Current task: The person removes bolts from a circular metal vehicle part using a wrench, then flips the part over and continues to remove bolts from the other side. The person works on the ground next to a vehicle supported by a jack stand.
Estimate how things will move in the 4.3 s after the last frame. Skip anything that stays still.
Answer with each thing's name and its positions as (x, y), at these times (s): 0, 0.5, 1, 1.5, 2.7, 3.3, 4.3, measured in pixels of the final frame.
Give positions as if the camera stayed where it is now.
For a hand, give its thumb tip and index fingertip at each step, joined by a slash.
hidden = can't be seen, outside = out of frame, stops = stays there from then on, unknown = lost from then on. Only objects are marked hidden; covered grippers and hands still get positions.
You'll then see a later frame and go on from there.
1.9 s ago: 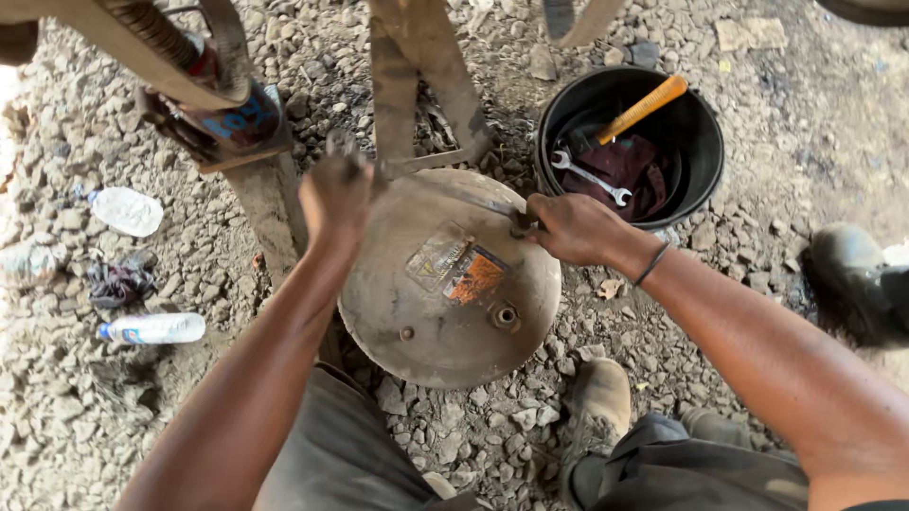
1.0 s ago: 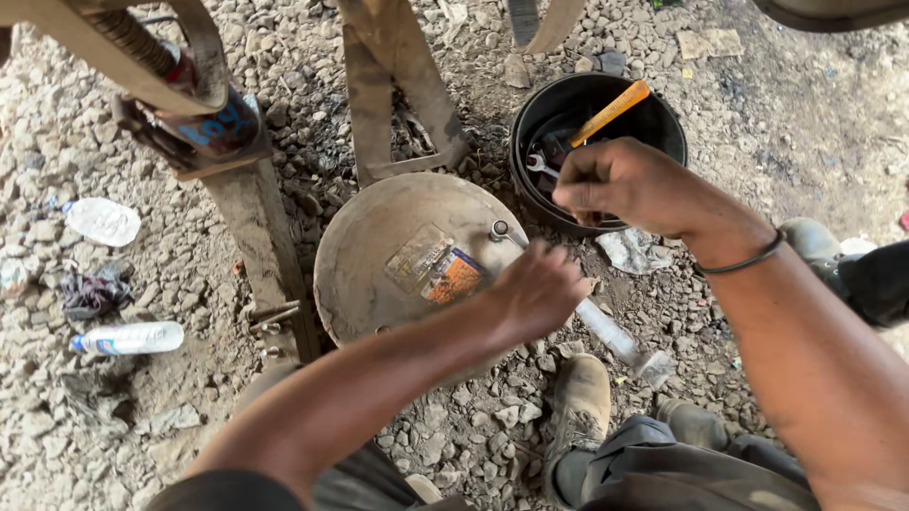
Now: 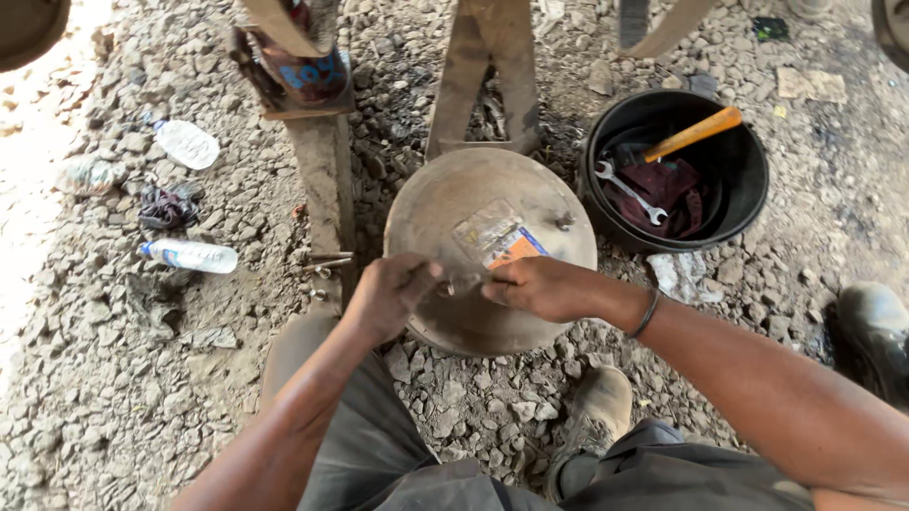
long steel ring wrench: (518, 288) (529, 261) (510, 303) (556, 245) (547, 377) (482, 192) (564, 274)
left hand: (439, 271)/(431, 277) (458, 280)/(445, 282) (459, 295)/(451, 289) (447, 291)/(450, 277) (448, 293)/(438, 292) (450, 295)/(437, 286) (447, 294)/(447, 292)
right hand: (487, 296)/(493, 297) (493, 291)/(496, 280) (481, 305)/(508, 324) (457, 278)/(481, 278) (464, 306)/(466, 326) (445, 280)/(452, 276) (466, 290)/(475, 302)

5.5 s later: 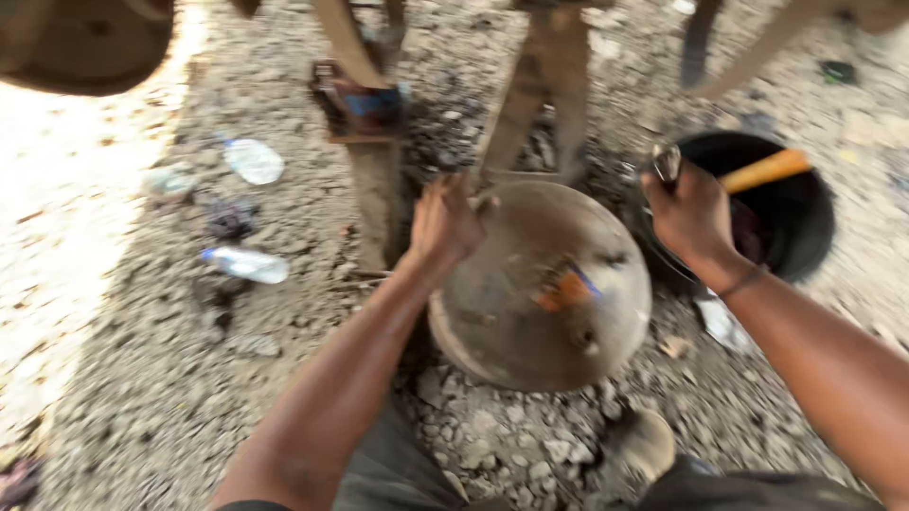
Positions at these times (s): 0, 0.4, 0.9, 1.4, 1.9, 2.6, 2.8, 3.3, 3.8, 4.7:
long steel ring wrench: (663, 192) (708, 254) (776, 206) (693, 265) (672, 205) stops
left hand: (494, 199)/(471, 176) (509, 203)/(483, 198) (509, 205)/(479, 209) (511, 203)/(485, 214) (520, 199)/(493, 213) (514, 200)/(487, 214) (510, 205)/(483, 220) (508, 199)/(480, 215) stops
right hand: (645, 179)/(662, 184) (704, 202)/(707, 213) (784, 153)/(785, 166) (665, 244)/(676, 237) (641, 105)/(647, 85) outside outside outside outside outside

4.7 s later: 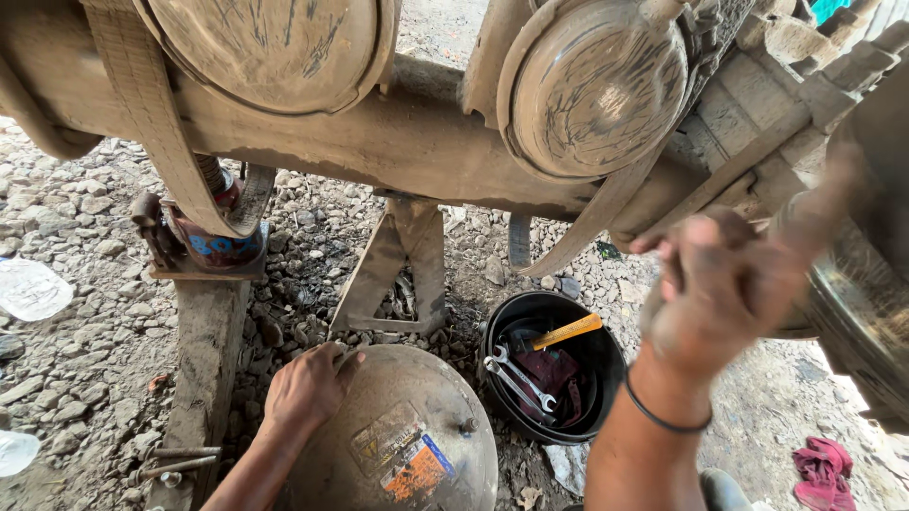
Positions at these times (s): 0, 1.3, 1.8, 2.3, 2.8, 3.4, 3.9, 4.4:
right hand: (716, 229)/(847, 177) (629, 259)/(615, 232) (460, 348)/(458, 249) (445, 357)/(443, 259) (440, 365)/(438, 262) (435, 372)/(430, 269) (430, 376)/(424, 273) (426, 380)/(421, 278)

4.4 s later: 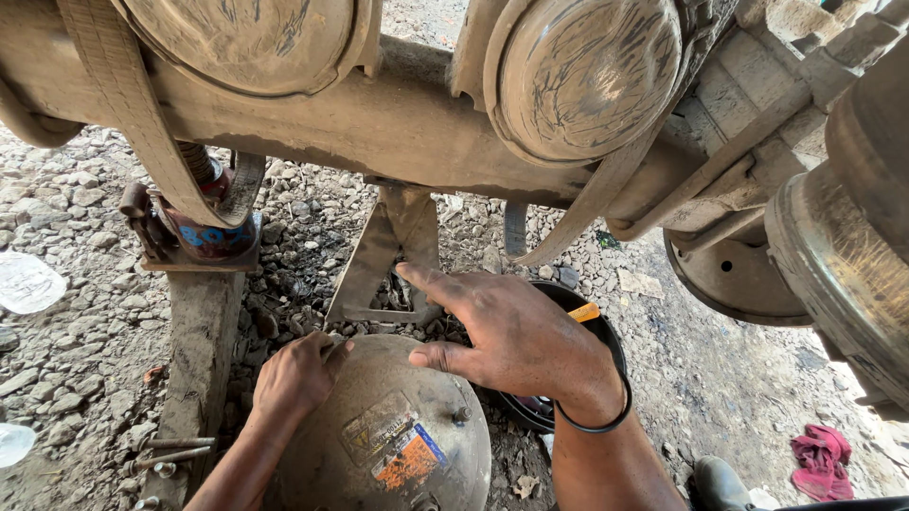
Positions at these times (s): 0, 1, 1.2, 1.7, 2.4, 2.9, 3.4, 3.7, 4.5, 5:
rubber air spring with round metal end plates: (381, 431) (379, 435) (379, 436) (381, 433) (382, 432) (380, 436) (379, 441) (380, 453) (396, 445) (401, 408)
left hand: (351, 345)/(328, 354) (350, 344)/(328, 347) (350, 344)/(328, 346) (350, 343)/(330, 350) (350, 342)/(328, 349) (348, 340)/(326, 354) (341, 331)/(328, 344) (322, 320)/(314, 331) (282, 391)/(272, 426) (291, 403)/(302, 430)
right hand: (413, 369)/(409, 266) (406, 374)/(399, 272) (407, 374)/(399, 271) (399, 380)/(391, 277) (395, 382)/(388, 279) (398, 385)/(391, 282) (413, 374)/(409, 296) (442, 378)/(444, 320) (449, 362)/(463, 328) (444, 352)/(473, 342)

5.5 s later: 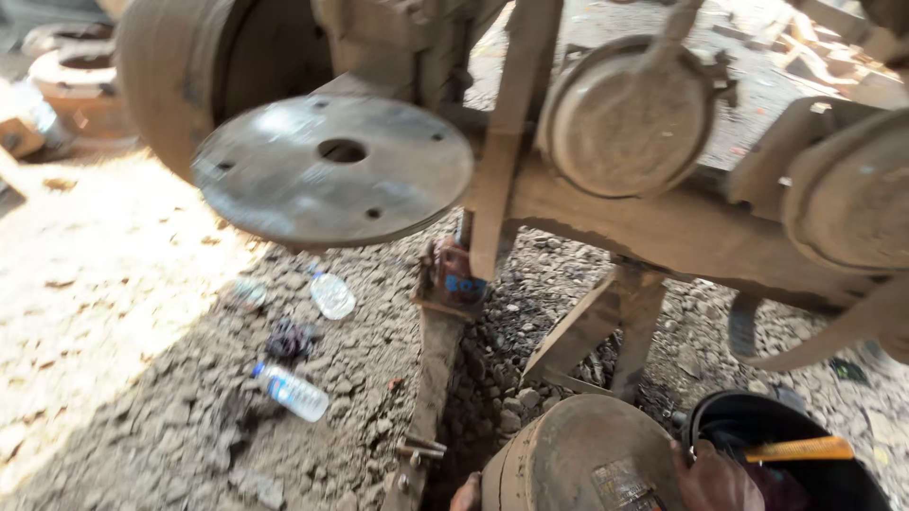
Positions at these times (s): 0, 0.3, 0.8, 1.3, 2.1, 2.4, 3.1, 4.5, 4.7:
rubber air spring with round metal end plates: (582, 466) (588, 503) outside outside outside outside (573, 434) (584, 497) outside
left hand: (485, 447)/(498, 476) (482, 451)/(503, 479) (488, 459)/(499, 498) (493, 456)/(501, 483) (525, 458)/(509, 500) (536, 441)/(495, 481) (641, 429)/(579, 367) (637, 486)/(566, 453) outside/(611, 501)
right hand: (673, 442)/(697, 452) (689, 455)/(703, 479) (723, 465)/(731, 492) (727, 467)/(731, 492) outside outside outside outside outside

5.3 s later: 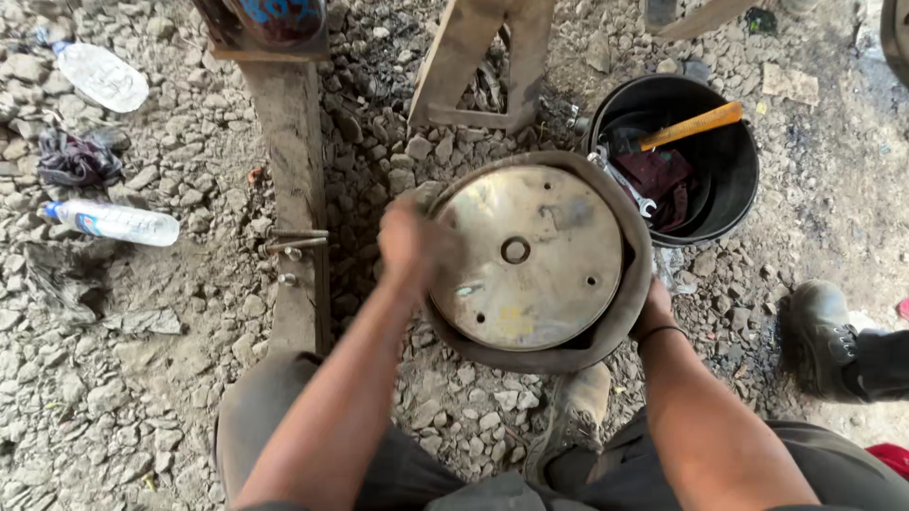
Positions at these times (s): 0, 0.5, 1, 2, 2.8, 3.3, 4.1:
rubber air spring with round metal end plates: (534, 261) (532, 258) (507, 287) (526, 230) stops
left hand: (466, 222)/(444, 211) (453, 204)/(460, 205) (420, 221)/(428, 208) (466, 206)/(420, 160) (469, 211)/(439, 174) (467, 215)/(437, 171) (449, 214)/(436, 177)
right hand: (644, 261)/(623, 259) (643, 264)/(621, 258) (641, 258)/(610, 249) (680, 92)/(726, 62) (506, 200)/(531, 171) (495, 213)/(525, 181) (487, 222)/(519, 183)

